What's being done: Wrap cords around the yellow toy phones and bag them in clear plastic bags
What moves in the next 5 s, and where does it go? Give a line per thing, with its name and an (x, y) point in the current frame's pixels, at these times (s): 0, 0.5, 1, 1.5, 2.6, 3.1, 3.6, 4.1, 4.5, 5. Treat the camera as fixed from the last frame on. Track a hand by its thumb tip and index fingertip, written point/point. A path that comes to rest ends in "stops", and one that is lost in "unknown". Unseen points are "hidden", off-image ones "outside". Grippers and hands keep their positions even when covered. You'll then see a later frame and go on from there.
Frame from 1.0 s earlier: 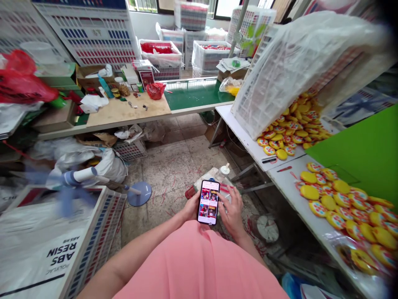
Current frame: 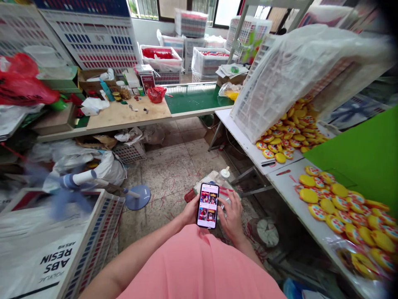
black smartphone: (208, 206) (207, 205) (206, 205) (202, 202) (199, 200) (198, 199) (200, 200) (204, 199) (216, 200) (240, 197)
left hand: (201, 194)/(209, 196) (201, 194)/(209, 195) (199, 194)/(208, 195) (196, 192)/(203, 195) (194, 190)/(200, 192) (194, 190)/(200, 193) (196, 189)/(202, 193) (200, 190)/(206, 193) (210, 190)/(217, 192) (233, 187)/(240, 189)
right hand: (220, 207)/(218, 199) (217, 209)/(214, 201) (216, 209)/(214, 203) (218, 202)/(214, 204) (213, 198)/(210, 201) (211, 197)/(209, 200) (210, 198)/(213, 195) (209, 199)/(215, 194) (220, 196)/(223, 191) (244, 193)/(243, 186)

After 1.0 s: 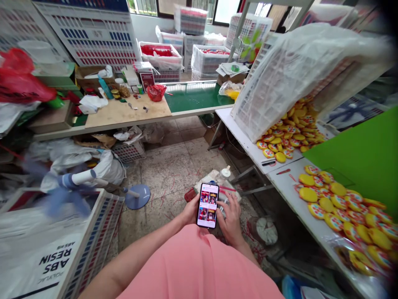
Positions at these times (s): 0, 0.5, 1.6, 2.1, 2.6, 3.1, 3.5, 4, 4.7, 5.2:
black smartphone: (208, 205) (204, 202) (201, 200) (200, 199) (202, 200) (205, 199) (217, 199) (242, 196) (237, 206) (229, 212)
left hand: (201, 194)/(210, 195) (198, 192)/(205, 195) (195, 190)/(202, 191) (195, 189)/(202, 192) (197, 189)/(204, 192) (201, 190)/(208, 193) (211, 189)/(218, 191) (235, 186)/(242, 188) (233, 196)/(238, 196) (224, 199)/(233, 201)
right hand: (219, 209)/(217, 203) (220, 202)/(216, 204) (215, 198)/(212, 201) (213, 197)/(211, 200) (212, 198)/(214, 195) (211, 199)/(216, 194) (222, 195)/(225, 190) (246, 193)/(245, 185) (248, 199)/(243, 194) (229, 204)/(237, 195)

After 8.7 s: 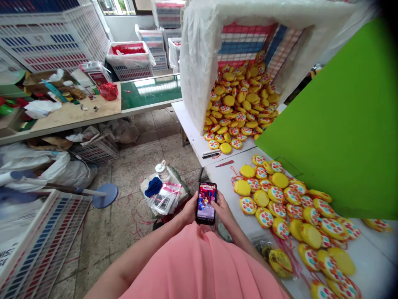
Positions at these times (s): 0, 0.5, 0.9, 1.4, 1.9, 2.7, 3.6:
black smartphone: (206, 203) (207, 203) (206, 201) (206, 201) (207, 202) (206, 199) (195, 140)
left hand: (200, 191)/(209, 195) (200, 190)/(210, 195) (199, 190)/(209, 194) (199, 190)/(210, 195) (200, 192)/(211, 196) (199, 188)/(210, 194) (195, 144)/(193, 144)

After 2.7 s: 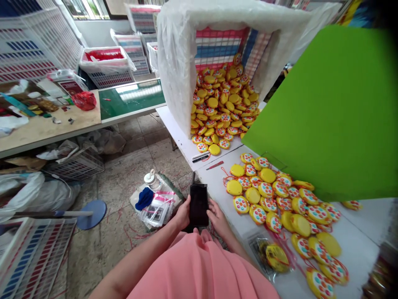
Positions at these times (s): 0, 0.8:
black smartphone: (199, 205) (183, 144)
left hand: (191, 195)/(203, 199) (183, 149)/(181, 149)

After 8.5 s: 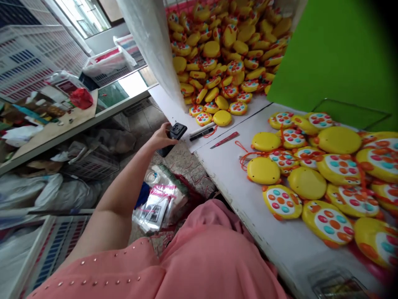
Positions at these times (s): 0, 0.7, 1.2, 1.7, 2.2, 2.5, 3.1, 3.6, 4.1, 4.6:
black smartphone: (177, 131) (155, 205) hidden hidden hidden hidden hidden hidden hidden hidden
left hand: (177, 142)/(169, 125) (159, 203)/(154, 191) (351, 266)/(352, 252) outside/(383, 289) (394, 289)/(370, 285) outside/(374, 285) outside (381, 281)/(359, 268) (381, 273)/(368, 260) (391, 277)/(352, 266)

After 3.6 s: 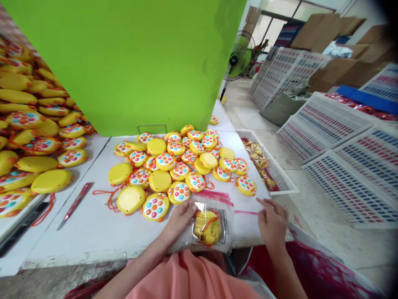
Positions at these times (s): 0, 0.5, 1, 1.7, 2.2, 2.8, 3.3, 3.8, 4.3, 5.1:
yellow toy phone: (207, 228) (205, 225) (207, 228) (279, 154) hidden hidden hidden hidden hidden hidden
clear plastic bag: (208, 224) (205, 224) (208, 227) (276, 154) hidden hidden hidden hidden hidden hidden
yellow toy phone: (246, 185) (246, 185) (246, 185) (246, 185) (247, 190) (248, 194) (233, 192) (243, 190) (217, 197) (213, 211)
left hand: (199, 207)/(199, 205) (194, 205)/(196, 199) (193, 206)/(188, 215) (211, 229)/(216, 213) (207, 214)/(205, 211) (210, 209)/(208, 207) (214, 213)/(217, 204) (217, 217)/(212, 192) (214, 211)/(213, 211) (212, 215)/(211, 213)
right hand: (261, 209)/(255, 201) (222, 209)/(218, 205) (230, 207)/(226, 210) (256, 185)/(264, 175) (248, 191)/(251, 183) (255, 193)/(254, 186) (241, 193)/(242, 181) (249, 195)/(253, 183) (221, 199)/(221, 188) (227, 209)/(224, 202)

